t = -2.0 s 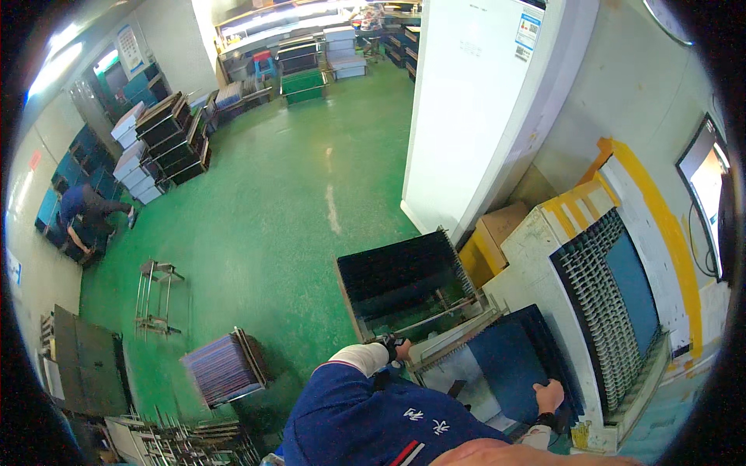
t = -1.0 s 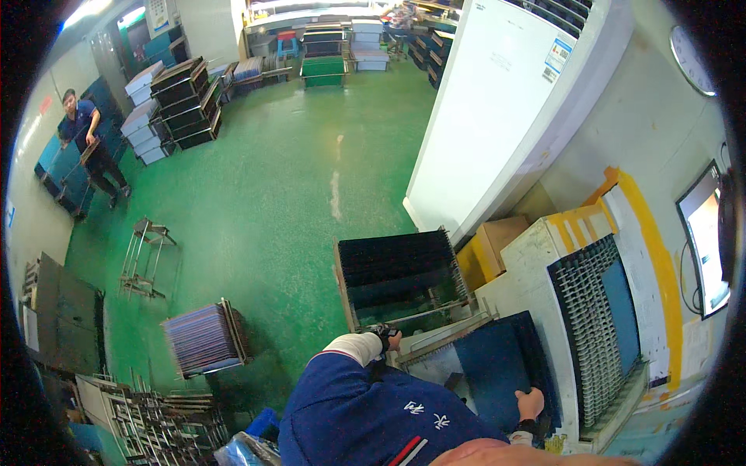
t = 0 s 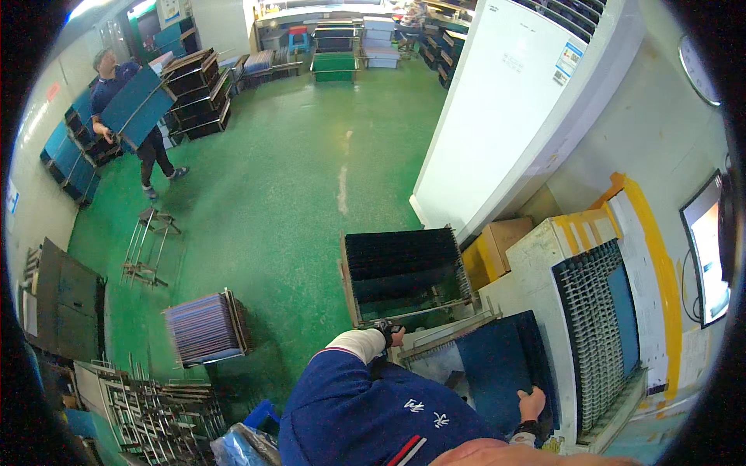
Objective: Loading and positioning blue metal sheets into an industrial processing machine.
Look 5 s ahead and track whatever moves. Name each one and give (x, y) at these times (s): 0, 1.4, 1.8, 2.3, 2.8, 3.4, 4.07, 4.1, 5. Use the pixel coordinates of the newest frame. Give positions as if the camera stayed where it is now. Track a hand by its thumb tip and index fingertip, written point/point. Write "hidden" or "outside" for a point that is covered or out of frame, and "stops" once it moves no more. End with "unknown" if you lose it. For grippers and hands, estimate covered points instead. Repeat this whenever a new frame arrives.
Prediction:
blue metal sheet: (495, 373) (592, 377) (588, 367) (600, 361) (605, 360) (608, 343) stops
left hand: (401, 350)/(403, 332) (384, 345)/(378, 335) (380, 339)/(375, 331) (372, 336)/(373, 333) (375, 338)/(370, 332) (376, 340)/(373, 329) (389, 346)/(384, 334) (389, 346)/(384, 334) (395, 342)/(390, 338)
right hand: (521, 394)/(533, 391) (559, 446)/(554, 444) (552, 402)/(548, 399) (560, 379)/(553, 379) (568, 374)/(560, 373) (550, 374)/(546, 366) (531, 384)/(537, 380) (530, 384)/(537, 380) (523, 392)/(532, 389)

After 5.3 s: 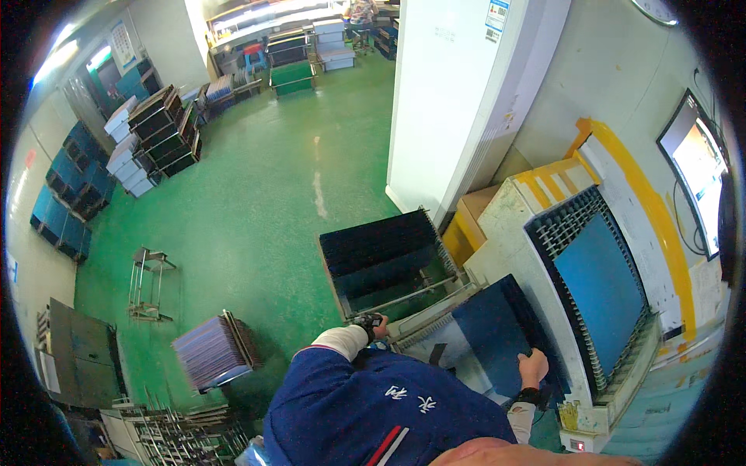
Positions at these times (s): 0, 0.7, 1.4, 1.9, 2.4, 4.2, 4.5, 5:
blue metal sheet: (493, 339) (493, 339) (493, 339) (494, 339) (494, 339) (506, 338) (535, 340) (589, 330)
right hand: (522, 357)/(535, 351) (522, 358)/(535, 353) (523, 356)/(535, 353) (522, 357)/(536, 352) (522, 358)/(536, 352) (544, 353)/(558, 348) (586, 372)/(595, 368) (582, 410)/(580, 403)

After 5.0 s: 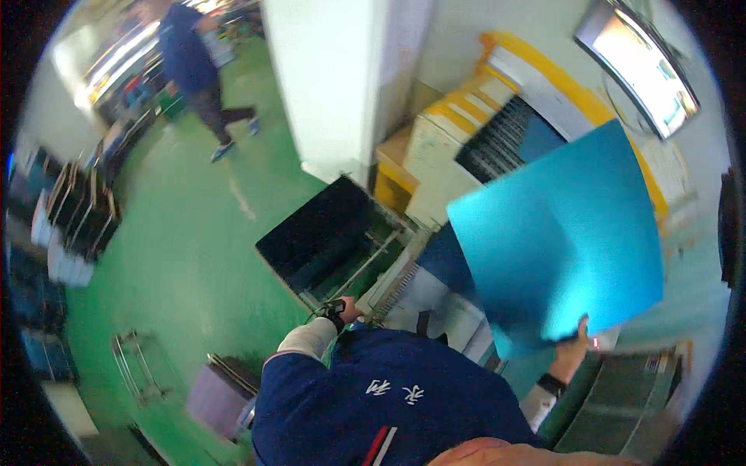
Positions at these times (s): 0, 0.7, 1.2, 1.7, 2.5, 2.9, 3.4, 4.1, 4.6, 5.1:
blue metal sheet: (559, 239) (554, 265) (567, 263) (572, 255) (553, 237) (555, 238) (556, 235) (559, 233) (562, 231) (574, 224)
left hand: (366, 318)/(351, 315) (353, 312)/(340, 305) (354, 314)/(339, 305) (350, 315)/(339, 309) (358, 321)/(354, 311) (367, 330)/(367, 320) (372, 323)/(367, 320) (371, 320)/(363, 320) (370, 321)/(365, 318) (366, 323)/(359, 320)
right hand: (584, 318)/(579, 311) (532, 318)/(532, 312) (522, 303)/(518, 302) (530, 291)/(525, 292) (539, 284)/(533, 280) (546, 279)/(535, 282) (543, 276)/(536, 271) (547, 270)/(539, 266) (550, 265)/(542, 263) (545, 264)/(541, 264)

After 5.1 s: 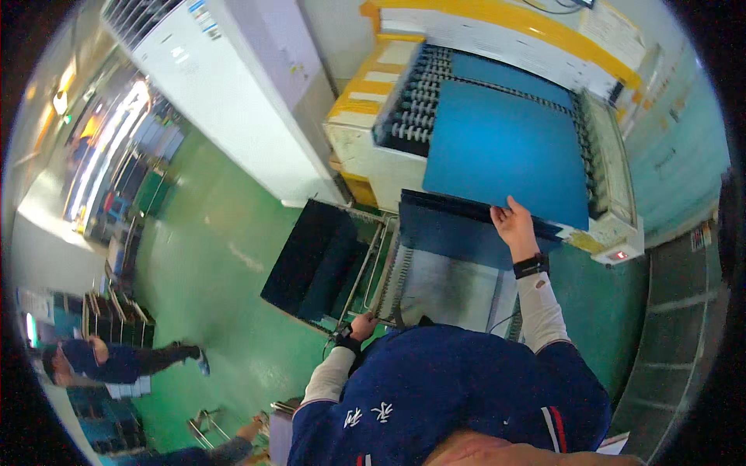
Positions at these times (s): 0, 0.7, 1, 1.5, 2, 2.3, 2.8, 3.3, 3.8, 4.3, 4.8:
blue metal sheet: (508, 149) (507, 147) (494, 142) stops
left hand: (378, 320)/(373, 319) (374, 322)/(369, 320) (375, 322)/(368, 321) (381, 317)/(377, 311) (389, 314)/(385, 309) (388, 308)/(385, 308) (385, 305)/(386, 306) (388, 305)/(388, 307) stops
right hand: (511, 198)/(507, 200) (504, 187)/(501, 190) (496, 193)/(489, 199) (478, 228)/(482, 214) stops

